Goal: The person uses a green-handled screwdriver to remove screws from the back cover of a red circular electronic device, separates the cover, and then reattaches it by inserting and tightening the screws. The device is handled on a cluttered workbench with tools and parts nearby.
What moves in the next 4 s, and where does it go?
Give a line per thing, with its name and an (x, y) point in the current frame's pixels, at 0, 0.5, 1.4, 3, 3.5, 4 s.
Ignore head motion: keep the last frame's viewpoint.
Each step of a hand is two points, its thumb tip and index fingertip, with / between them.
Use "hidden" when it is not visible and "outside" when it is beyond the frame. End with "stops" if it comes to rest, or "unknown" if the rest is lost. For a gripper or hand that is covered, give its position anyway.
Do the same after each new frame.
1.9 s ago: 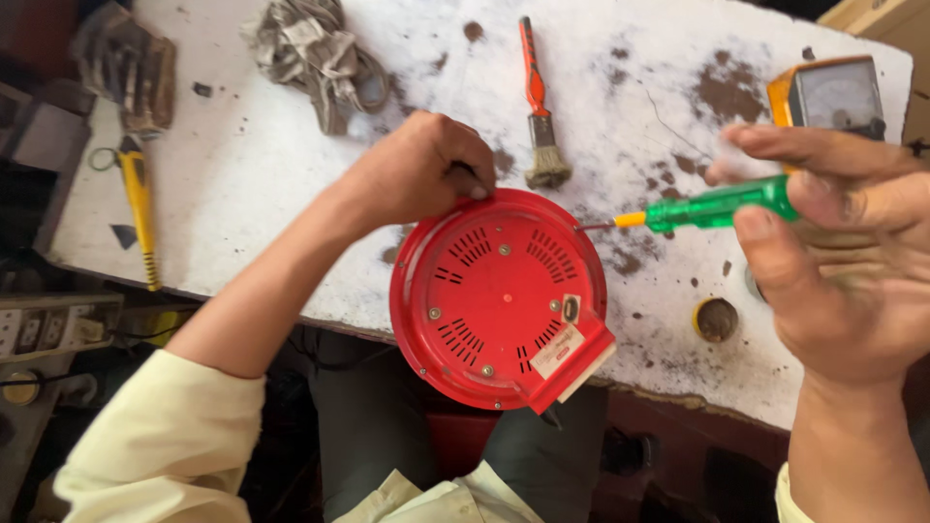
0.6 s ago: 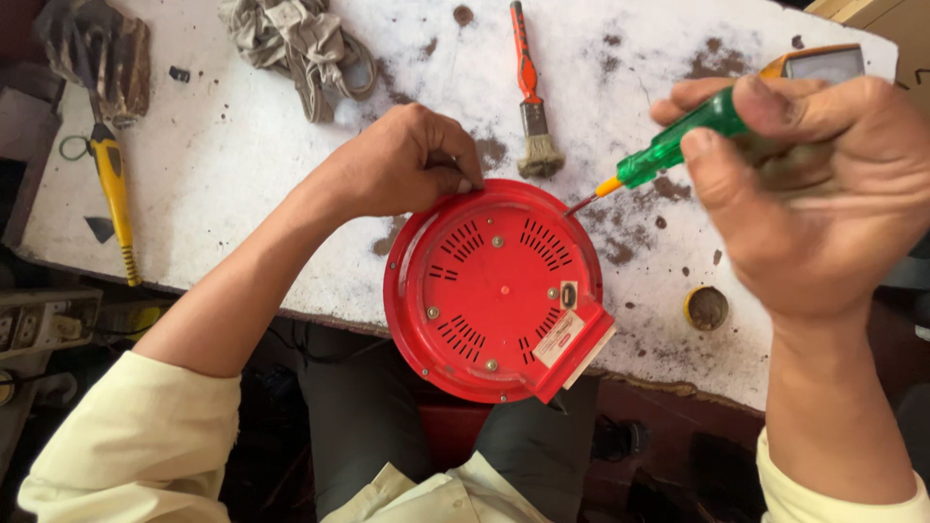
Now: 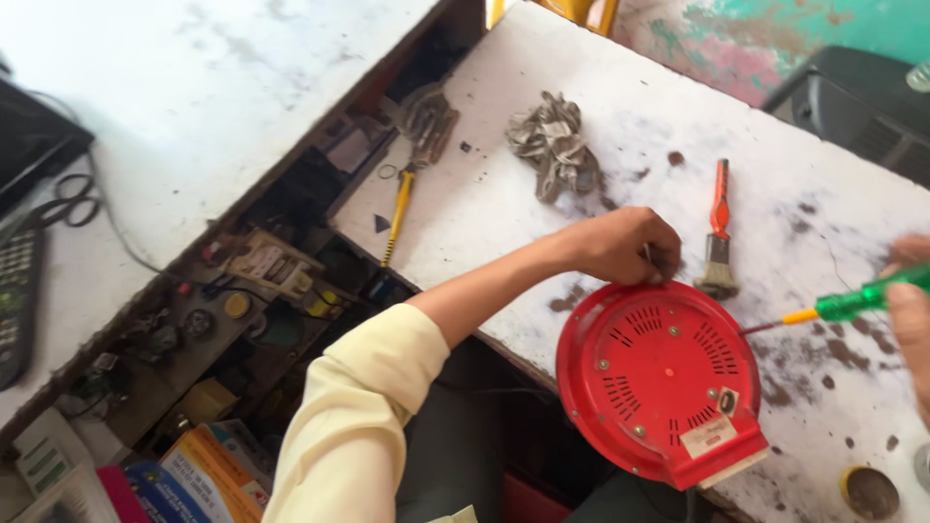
green-handled screwdriver: (846, 304) (843, 304) (745, 214) hidden hidden hidden
red circular electronic device: (663, 381) (645, 362) (636, 352) (672, 362) (670, 349) (671, 352)
left hand: (649, 277)/(664, 275) (639, 262)/(652, 259) (630, 256)/(656, 256) (675, 295)/(670, 255) (673, 313)/(670, 263) (672, 310)/(671, 261)
right hand: (863, 282)/(882, 275) (889, 287)/outside (755, 215)/(843, 191) unknown

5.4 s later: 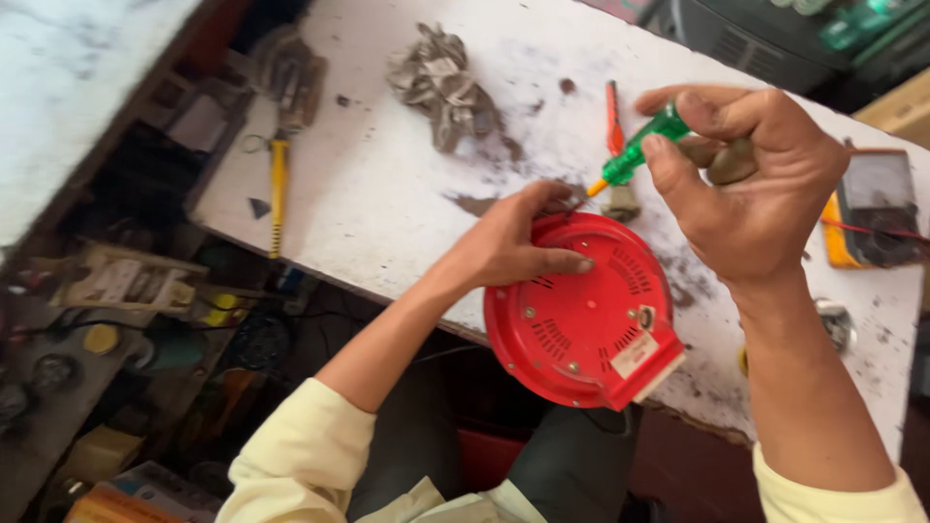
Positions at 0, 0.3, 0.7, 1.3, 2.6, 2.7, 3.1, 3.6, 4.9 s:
green-handled screwdriver: (631, 160) (630, 160) (623, 159) (634, 164) (692, 218) (624, 276) (495, 386) hidden hidden
red circular electronic device: (581, 311) (578, 308) (577, 307) (575, 306) (579, 313) (590, 317) (590, 317) (590, 317) (557, 364)
black power cord: (610, 430) (610, 430) (610, 430) (610, 430) (610, 430) (610, 430) (579, 384) (549, 374) hidden
left hand: (582, 271)/(567, 191) (581, 269)/(553, 178) (580, 267)/(550, 169) (577, 266)/(548, 167) (561, 258)/(513, 193) (496, 282)/(473, 264) (399, 382)/(392, 347) (419, 409)/(415, 390) (467, 355)/(472, 296)
right hand: (654, 150)/(703, 153) (659, 143)/(709, 143) (645, 145)/(696, 139) (662, 131)/(715, 134) (656, 310)/(713, 321) (656, 416)/(714, 433) (522, 414)/(534, 417) (496, 278)/(501, 273) (574, 467)/(664, 378)

